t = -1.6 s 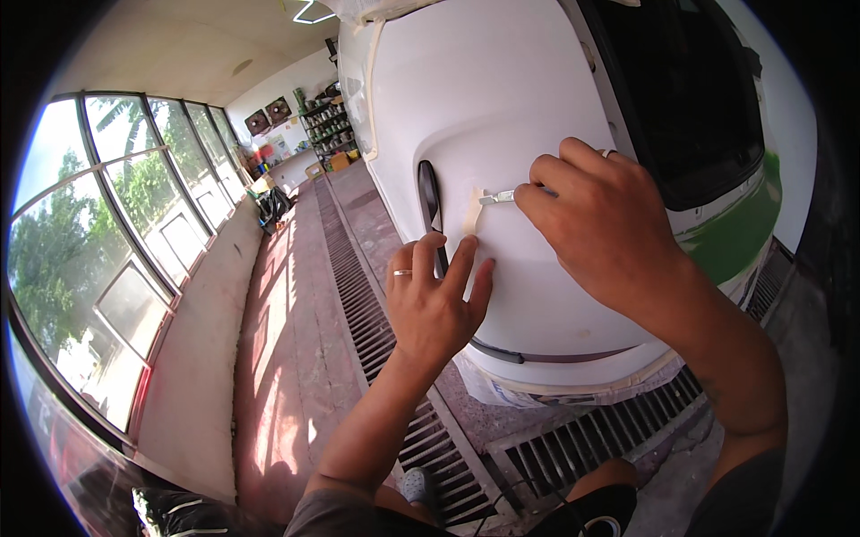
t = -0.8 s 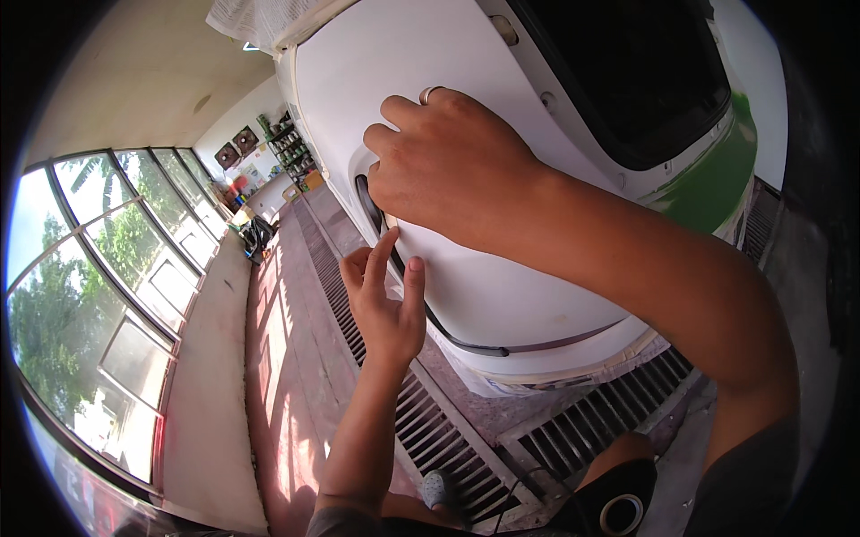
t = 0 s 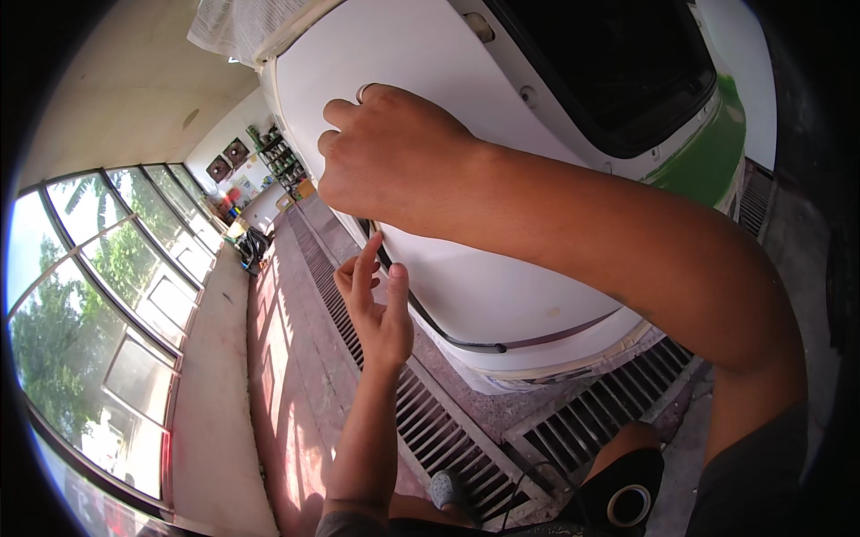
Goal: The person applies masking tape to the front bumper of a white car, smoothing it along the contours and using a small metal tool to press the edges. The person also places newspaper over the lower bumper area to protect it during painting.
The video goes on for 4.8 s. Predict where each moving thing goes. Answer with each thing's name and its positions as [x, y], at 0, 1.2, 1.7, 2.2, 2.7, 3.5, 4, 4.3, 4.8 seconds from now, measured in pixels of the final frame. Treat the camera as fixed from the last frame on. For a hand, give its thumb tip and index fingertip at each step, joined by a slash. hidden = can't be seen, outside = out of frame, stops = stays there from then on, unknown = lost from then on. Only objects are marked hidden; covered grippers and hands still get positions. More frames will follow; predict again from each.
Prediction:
metal utility knife: hidden [348, 152] [373, 179] hidden hidden hidden hidden hidden hidden
left hand: [400, 266]/[377, 238] [418, 270]/[377, 236] [418, 271]/[377, 237] [419, 270]/[375, 237] [415, 269]/[374, 238] [373, 232]/[364, 243] [371, 235]/[366, 239] [370, 236]/[362, 242] [365, 238]/[357, 249]
right hand: [383, 178]/[389, 180] [390, 126]/[378, 132] [406, 155]/[405, 161] [391, 166]/[394, 170] [390, 169]/[392, 178] [418, 181]/[428, 187] [393, 189]/[406, 193] [368, 205]/[373, 206] [357, 217]/[358, 214]

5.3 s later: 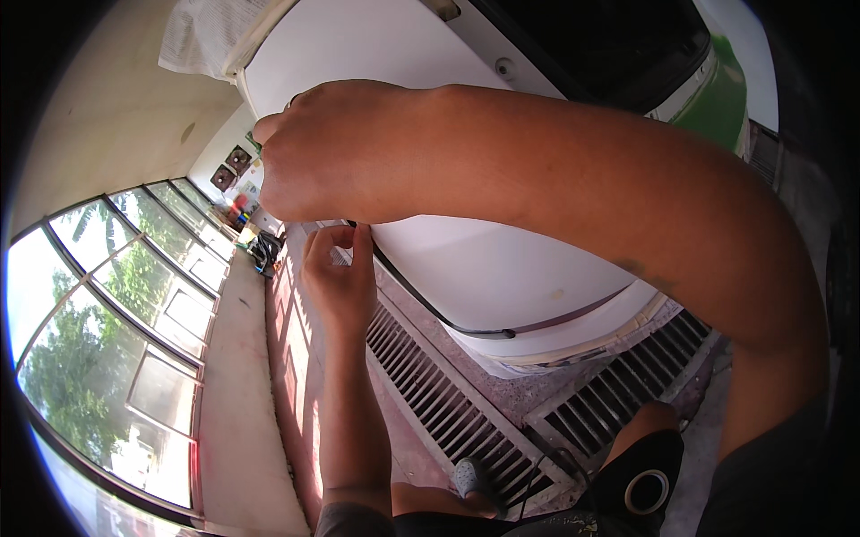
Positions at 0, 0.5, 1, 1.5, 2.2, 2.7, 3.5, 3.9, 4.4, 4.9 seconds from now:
metal utility knife: hidden hidden hidden hidden hidden hidden [591, 425] [577, 438] [564, 449] [564, 445]
roll of masking tape: [646, 491] [646, 491] [646, 491] [646, 491] [648, 489] [661, 474] [581, 379] [553, 426] [540, 437] [530, 433]
left hand: [361, 226]/[353, 234] [339, 219]/[321, 235] [343, 187]/[314, 190] [256, 224]/[240, 222] [355, 223]/[342, 235] [344, 222]/[335, 233] [557, 417]/[564, 388] [556, 444]/[562, 419] [547, 450]/[557, 425] [549, 443]/[555, 421]
right hand: [349, 192]/[337, 190] [376, 146]/[381, 153] [373, 132]/[377, 139] [351, 141]/[351, 145] [649, 484]/[655, 477] [653, 489]/[657, 486] [564, 420]/[565, 397] [557, 448]/[560, 426] [551, 454]/[557, 433] [549, 447]/[555, 428]

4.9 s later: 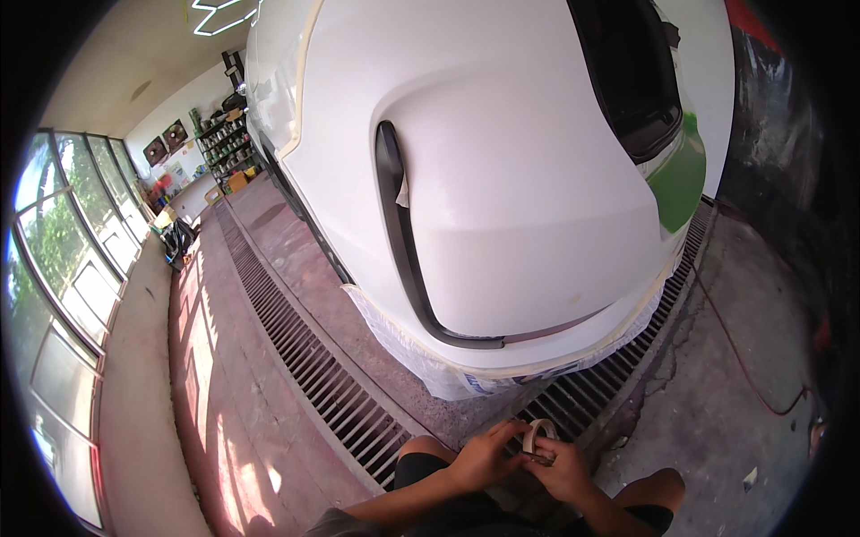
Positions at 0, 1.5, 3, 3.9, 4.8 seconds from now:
metal utility knife: [537, 458] [712, 392] [532, 227] [404, 119] [399, 121]
roll of masking tape: [540, 439] [690, 378] hidden [413, 352] [413, 356]
short strip of masking tape: hidden [489, 376] [468, 251] hidden hidden
left hand: [522, 458]/[528, 435] [487, 366]/[480, 372] [454, 325]/[469, 275] [421, 349]/[403, 315] [412, 352]/[396, 316]
right hand: [523, 462]/[524, 443] [703, 365]/[700, 392] [476, 256]/[481, 254] [425, 133]/[436, 131] [422, 134]/[432, 128]

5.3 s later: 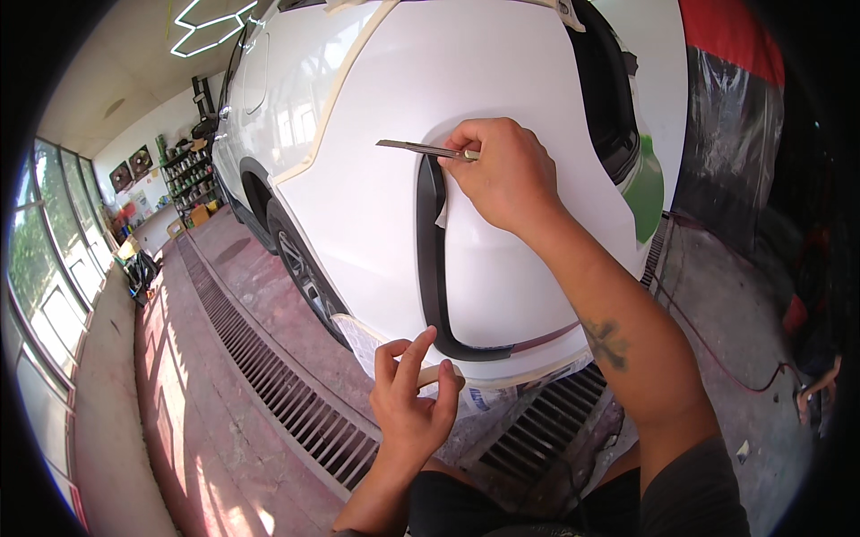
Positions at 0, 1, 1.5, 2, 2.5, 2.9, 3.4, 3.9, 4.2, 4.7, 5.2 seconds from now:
metal utility knife: [431, 150] [551, 193] [512, 166] [495, 171] [468, 179] [492, 202] [507, 219] [589, 231] [617, 247] [600, 248] [504, 165]
roll of masking tape: [429, 376] [396, 313] [368, 278] [369, 224] [378, 196] hidden hidden hidden hidden hidden hidden
left hand: [444, 366]/[431, 333] [389, 239]/[378, 219] [365, 187]/[355, 156] [392, 164]/[407, 140] [414, 154]/[432, 150] [413, 158]/[429, 153] [391, 169]/[422, 162] [364, 182]/[416, 179] [366, 163]/[424, 137] [395, 157]/[414, 142] [359, 186]/[367, 175]
right hand: [451, 162]/[456, 158] [568, 218]/[571, 195] [532, 213]/[537, 209] [509, 181]/[521, 192] [490, 211]/[489, 203] [497, 216]/[498, 204] [513, 230]/[515, 223] [600, 251]/[603, 232] [632, 272]/[635, 255] [616, 264]/[619, 245] [524, 175]/[524, 165]

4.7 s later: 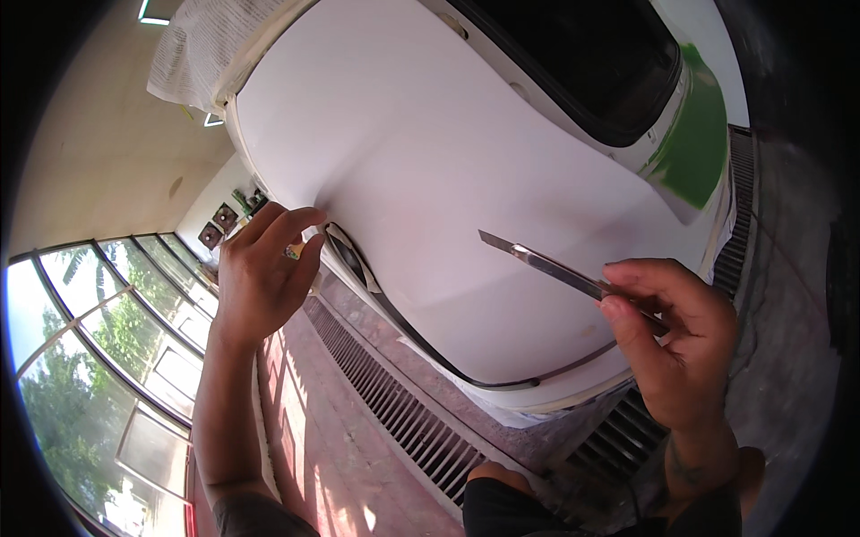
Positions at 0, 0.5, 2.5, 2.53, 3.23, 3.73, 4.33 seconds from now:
metal utility knife: [571, 278] [386, 217] [335, 233] [331, 234] [308, 255] [416, 168] [603, 187]
roll of masking tape: hidden hidden hidden hidden [312, 348] [332, 343] [358, 336]
left hand: [313, 238]/[317, 218] [297, 275]/[294, 267] [321, 290]/[313, 287] [320, 292]/[312, 288] [308, 307]/[301, 297] [326, 264]/[330, 233] [351, 291]/[339, 225]
right hand: [605, 297]/[607, 264] [413, 218]/[409, 206] [380, 237]/[369, 237] [373, 237]/[362, 233] [360, 277]/[345, 276] [457, 168]/[441, 133] [654, 207]/[656, 172]

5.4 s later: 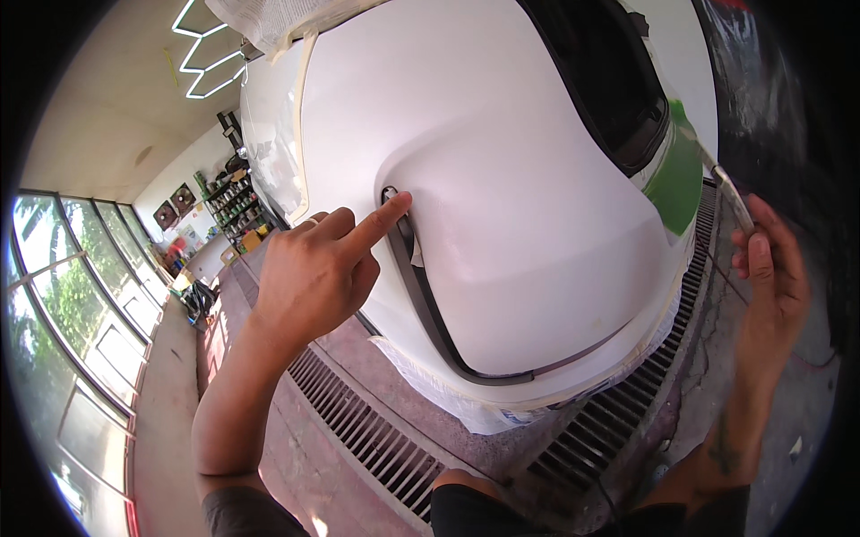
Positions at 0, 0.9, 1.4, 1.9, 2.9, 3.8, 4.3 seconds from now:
metal utility knife: [730, 192] [766, 306] [459, 296] [430, 283] [721, 423] hidden hidden
roll of masking tape: hidden hidden [339, 298] [360, 347] [410, 447] [514, 449] [530, 435]
left hand: [353, 255]/[399, 201] [365, 225]/[412, 202] [340, 247]/[398, 209] [330, 262]/[399, 214] [398, 403]/[410, 365] [473, 421]/[471, 405] [524, 469]/[504, 438]
right hand: [752, 237]/[745, 211] [759, 350]/[756, 325] [462, 316]/[465, 295] [436, 339]/[447, 325] [722, 435]/[718, 434] [548, 467]/[541, 439] [526, 472]/[522, 448]

